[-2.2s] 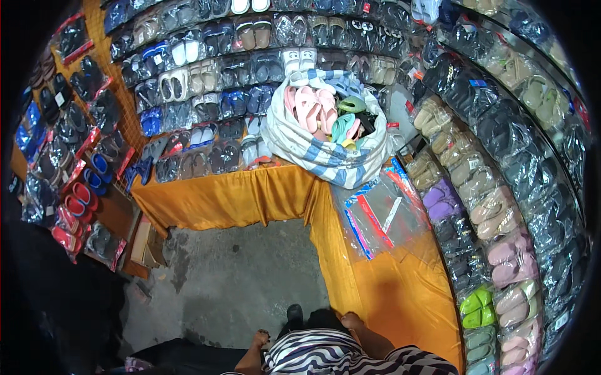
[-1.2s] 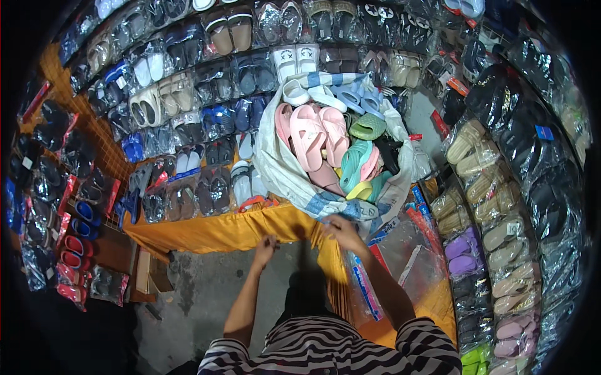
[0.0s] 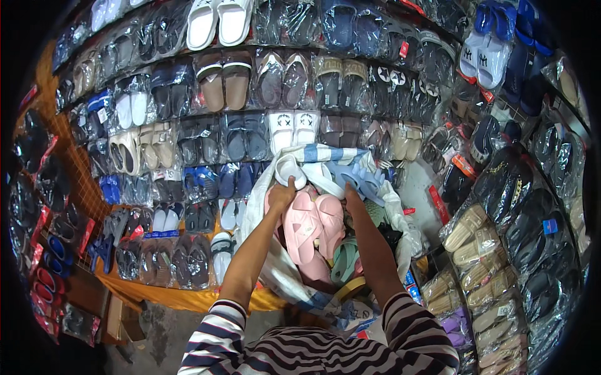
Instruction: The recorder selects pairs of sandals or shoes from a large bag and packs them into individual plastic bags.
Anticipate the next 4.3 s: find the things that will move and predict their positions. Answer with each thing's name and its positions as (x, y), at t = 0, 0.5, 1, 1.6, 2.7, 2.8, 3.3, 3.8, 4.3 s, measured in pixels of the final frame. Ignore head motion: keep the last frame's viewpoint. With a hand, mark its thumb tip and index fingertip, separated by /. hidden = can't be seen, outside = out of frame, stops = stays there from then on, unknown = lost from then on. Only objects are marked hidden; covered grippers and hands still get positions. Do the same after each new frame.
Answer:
pair of white slide sandals: (304, 173) (307, 174) (316, 172) (358, 184) (388, 306) (391, 323) (385, 374) outside outside
left hand: (294, 178)/(281, 189) (298, 182)/(289, 190) (299, 185)/(297, 183) (335, 210)/(327, 194) (352, 313)/(356, 300) (354, 329)/(360, 317) (349, 373)/(351, 361) outside outside
right hand: (345, 181)/(340, 191) (322, 183)/(324, 185) (329, 197)/(328, 193) (349, 219)/(357, 211) (363, 327)/(376, 329) (363, 344)/(378, 346) outside outside outside

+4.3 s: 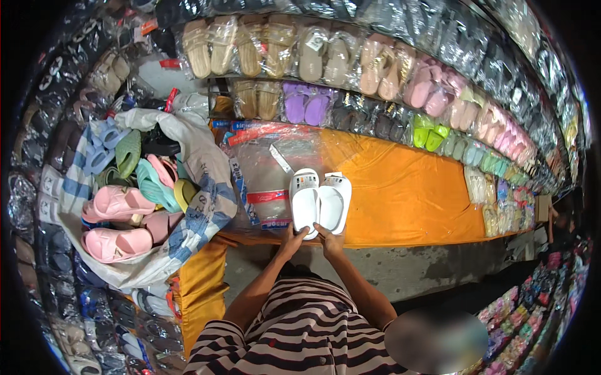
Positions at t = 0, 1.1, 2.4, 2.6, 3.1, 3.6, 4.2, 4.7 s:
pair of white slide sandals: (319, 203) (332, 204) (319, 207) (319, 209) (316, 221) (327, 224) (338, 246) (321, 248)
clear plastic bag with white header strip: (267, 178) (276, 180) (271, 180) (264, 184) (267, 186) (269, 179) (280, 187) (279, 183)
left hand: (309, 228)/(303, 222) (300, 191)/(303, 196) (276, 207)/(279, 206) (257, 202)/(258, 201) (274, 220)/(261, 214) (284, 237)/(279, 221) (271, 225)/(271, 223) (262, 214)/(262, 212)
right hand: (317, 226)/(331, 216) (329, 227)/(338, 219) (324, 228)/(327, 220) (323, 233)/(328, 223) (319, 244)/(326, 233) (330, 247)/(337, 236) (347, 273)/(349, 257) (336, 272)/(336, 251)

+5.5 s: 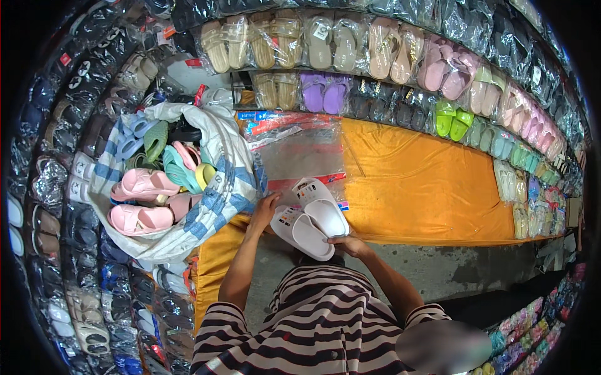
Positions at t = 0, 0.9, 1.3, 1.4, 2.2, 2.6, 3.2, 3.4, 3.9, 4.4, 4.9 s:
pair of white slide sandals: (312, 220) (311, 208) (313, 207) (313, 205) (314, 202) (310, 204) (309, 203) (309, 203) (305, 200) (307, 194) (307, 193)
clear plastic bag with white header strip: (291, 171) (290, 171) (290, 168) (289, 166) (289, 165) (288, 164) (290, 163) (290, 163) (291, 159) stops
left hand: (277, 197)/(279, 194) (278, 204)/(280, 198) (274, 205)/(277, 197) (274, 206)/(277, 197) (299, 195)/(296, 185) (307, 190)/(309, 182) (322, 179)/(320, 172) (322, 180)/(321, 177) (323, 186)/(323, 181) (286, 196)/(283, 191) (289, 196)/(285, 191)
right hand: (329, 242)/(328, 229) (324, 230)/(323, 221) (323, 228)/(322, 221) (323, 228)/(323, 219) (320, 226)/(325, 213) (316, 228)/(321, 215) (319, 226)/(322, 210) (320, 223)/(324, 207) (318, 219)/(321, 207) stops

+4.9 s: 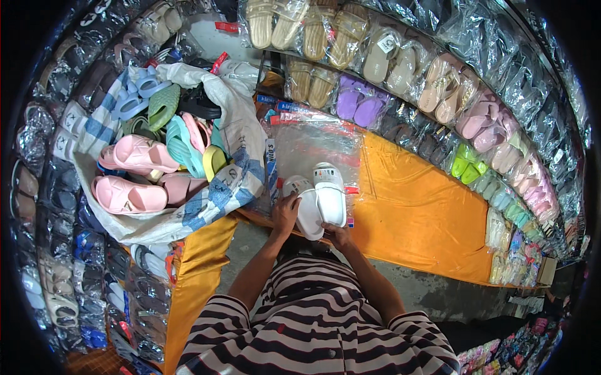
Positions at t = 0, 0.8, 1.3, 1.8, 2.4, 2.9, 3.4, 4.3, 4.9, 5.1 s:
pair of white slide sandals: (316, 201) (315, 203) (315, 201) (307, 204) (302, 206) (302, 198) (301, 194) (300, 191) (299, 185) (300, 181)
clear plastic bag with white header strip: (314, 162) (314, 165) (312, 165) (311, 169) (309, 173) (306, 168) (308, 168) (304, 170) stops
left hand: (298, 201)/(295, 195) (281, 181)/(287, 186) (286, 189)/(287, 191) (278, 192)/(284, 194) (281, 200)/(285, 201) (284, 200)/(276, 196) (281, 193)/(271, 186) (290, 227)/(271, 188) (289, 220)/(275, 193) (289, 215)/(276, 194)
right hand: (324, 226)/(327, 214) (320, 230)/(325, 217) (318, 227)/(320, 217) (326, 213)/(329, 210) (323, 199)/(332, 185) (324, 189)/(330, 181) (322, 189)/(333, 179) (313, 216)/(328, 183) (309, 217)/(325, 188) (309, 213)/(325, 190)

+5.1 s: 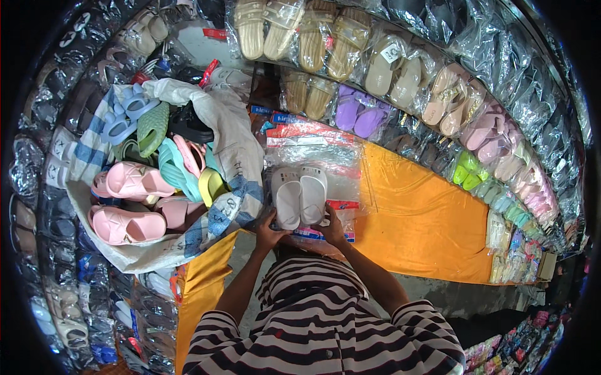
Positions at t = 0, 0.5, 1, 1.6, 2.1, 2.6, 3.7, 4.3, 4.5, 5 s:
pair of white slide sandals: (300, 197) (299, 189) stops
left hand: (291, 232)/(276, 211) (287, 222)/(270, 195) (289, 224)/(276, 209) (267, 216)/(267, 213) (277, 224)/(275, 217) (278, 220)/(274, 215) (279, 221)/(272, 215) (277, 209)/(278, 202) (282, 205)/(279, 201) (284, 217)/(282, 211)
right hand: (311, 228)/(326, 204) (305, 219)/(326, 193) (308, 219)/(323, 207) (324, 214)/(323, 211) (313, 226)/(320, 215) (313, 224)/(312, 220) (320, 218)/(328, 213) (319, 215)/(323, 211) (320, 214)/(319, 206) (313, 216)/(318, 210)

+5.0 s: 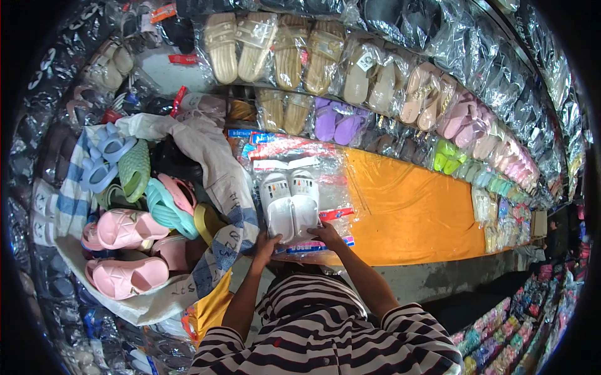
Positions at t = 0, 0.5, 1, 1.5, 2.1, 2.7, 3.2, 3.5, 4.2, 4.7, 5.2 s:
pair of white slide sandals: (290, 205) (321, 242) (361, 270) (396, 291) (434, 277) (457, 266) (472, 250) (477, 246) (478, 235) (475, 237) (474, 239)
clear plastic bag with white header strip: (290, 200) (324, 236) (364, 265) (400, 288) (437, 274) (459, 263) (474, 247) (478, 243) (478, 232) (476, 234) (474, 237)
left hand: (281, 236)/(277, 230) (296, 269)/(292, 254) (333, 285)/(333, 271) (374, 301)/(373, 289) (417, 282)/(415, 269) (444, 275)/(441, 265) (462, 263)/(459, 253) (467, 261)/(464, 252) (475, 252)/(470, 245) (473, 253)/(467, 249) (471, 256)/(465, 250)
right hand: (309, 230)/(311, 223) (327, 276)/(328, 263) (352, 301)/(355, 292) (383, 316)/(384, 309) (421, 298)/(420, 296) (453, 286)/(450, 284) (470, 270)/(469, 266) (476, 266)/(475, 262) (480, 252)/(477, 247) (477, 252)/(474, 248) (476, 255)/(474, 254)

